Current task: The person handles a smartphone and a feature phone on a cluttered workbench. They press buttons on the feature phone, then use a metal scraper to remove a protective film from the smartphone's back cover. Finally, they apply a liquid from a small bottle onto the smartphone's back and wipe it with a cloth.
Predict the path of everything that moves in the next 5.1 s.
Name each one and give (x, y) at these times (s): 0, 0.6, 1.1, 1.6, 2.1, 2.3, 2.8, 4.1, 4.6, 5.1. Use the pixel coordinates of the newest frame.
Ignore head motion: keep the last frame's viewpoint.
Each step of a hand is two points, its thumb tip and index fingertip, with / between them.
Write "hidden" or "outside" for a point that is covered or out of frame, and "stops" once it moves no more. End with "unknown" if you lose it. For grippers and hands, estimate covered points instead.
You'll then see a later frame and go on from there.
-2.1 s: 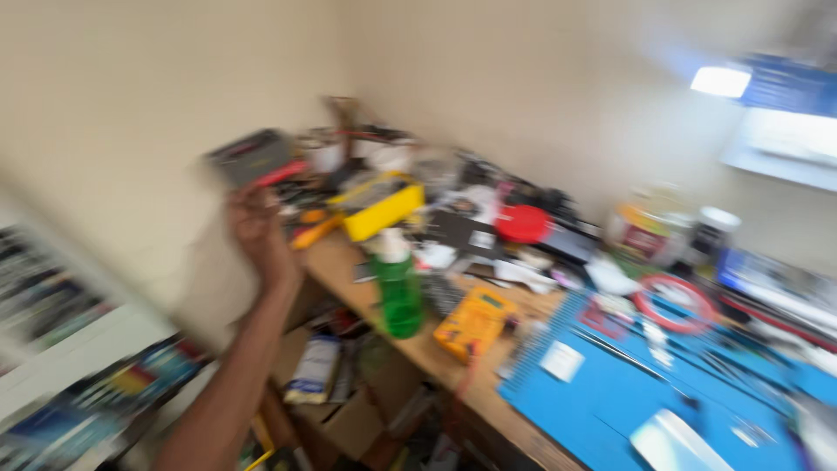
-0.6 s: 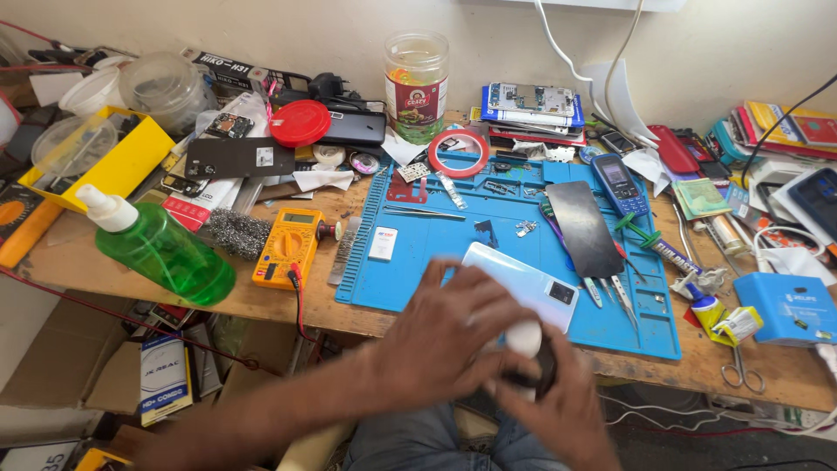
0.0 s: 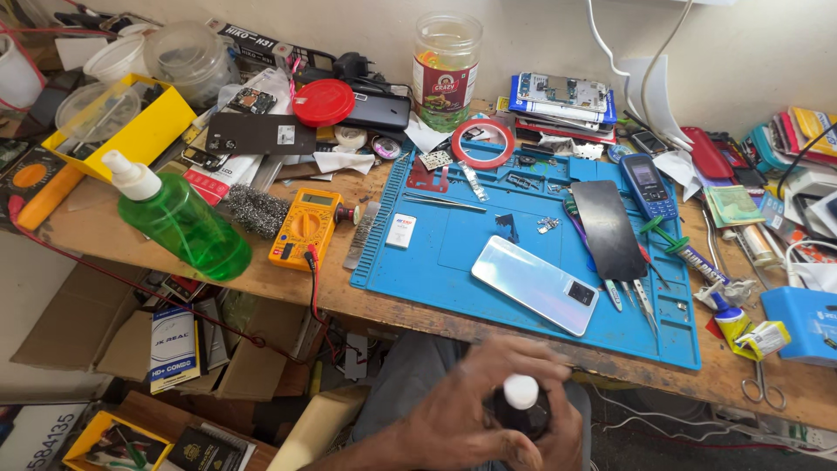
dark brown bottle: (523, 412) (541, 408) (623, 387) (568, 393) (649, 319) (612, 275) (575, 258) (567, 255) (565, 255) (634, 268)
white bottle cap: (521, 390) (512, 331) (437, 231) stops
iridescent light blue smartphone: (535, 284) (535, 284) (535, 284) (542, 264) (496, 277) (495, 285) stops
left hand: (542, 452)/(551, 379) (516, 364)/(516, 310) (471, 279)/(475, 238) (520, 259)/(477, 206) (492, 233)/(501, 203) (493, 242)/(502, 216) (496, 254)/(501, 219) stops
right hand: (497, 411)/(524, 365) (503, 408)/(538, 365) (600, 366)/(611, 331) (556, 374)/(568, 335) (610, 331)/(649, 278) (590, 294)/(595, 241) (577, 276)/(564, 240) (573, 265)/(550, 238) (578, 264)/(549, 238) (606, 277)/(644, 237)

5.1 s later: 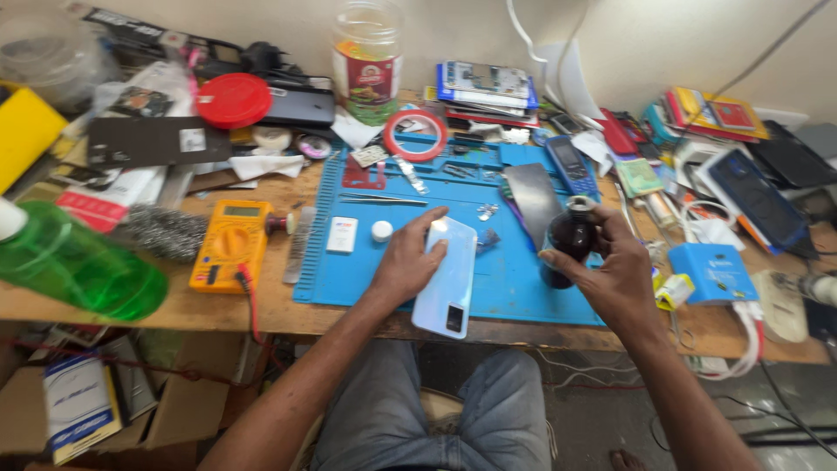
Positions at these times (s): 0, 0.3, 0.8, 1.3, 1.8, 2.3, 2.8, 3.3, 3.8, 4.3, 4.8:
dark brown bottle: (569, 245) (684, 261) (688, 288) (683, 281) stops
small thin metal scraper: (488, 241) (488, 241) (488, 241) (488, 241) (483, 230) (482, 220) (483, 226) (482, 227) (480, 230) (477, 230) (472, 231)
left hand: (443, 242)/(442, 209) (440, 244)/(439, 210) (442, 246)/(442, 207) (442, 239)/(438, 209) (436, 238)/(430, 210) (436, 240)/(430, 213) (433, 236)/(426, 209) (433, 235)/(423, 207) stops
right hand: (546, 256)/(574, 215) (657, 265)/(701, 235) (661, 286)/(698, 265) (530, 254)/(520, 255) (483, 229)/(477, 246) (476, 224)/(472, 237) (478, 231)/(475, 242) (476, 233)/(472, 244) (474, 236)/(471, 247) (469, 239)/(470, 250) (464, 242)/(466, 251)

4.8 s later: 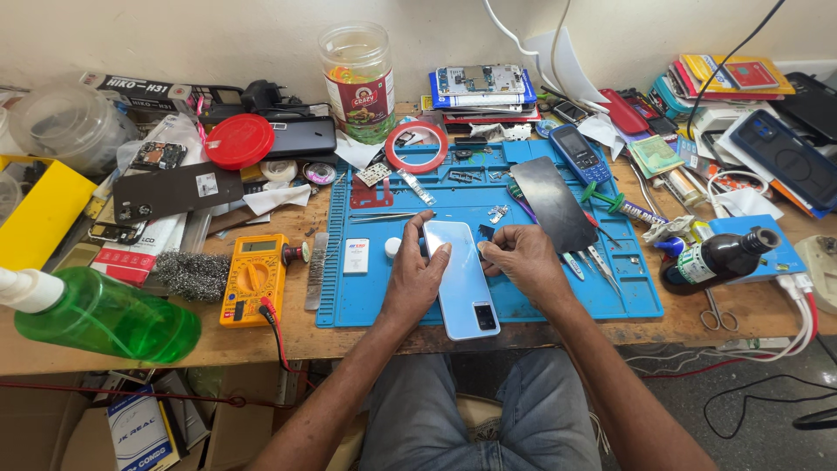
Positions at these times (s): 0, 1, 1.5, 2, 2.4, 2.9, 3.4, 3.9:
small thin metal scraper: (485, 234) (487, 233) (485, 233) (483, 229) (484, 229) (491, 217) (488, 207) (494, 212)
left hand: (445, 245)/(428, 215) (446, 246)/(429, 214) (449, 247)/(429, 213) (451, 246)/(431, 212) (448, 247)/(430, 213) (453, 245)/(436, 210) (454, 247)/(439, 208) (480, 249)/(449, 218)
right hand: (479, 245)/(483, 255) (481, 244)/(488, 256) (482, 246)/(487, 255) (483, 241)/(484, 251) (483, 240)/(485, 250) (483, 225)/(485, 237) (482, 215)/(480, 225) (484, 222)/(485, 231)

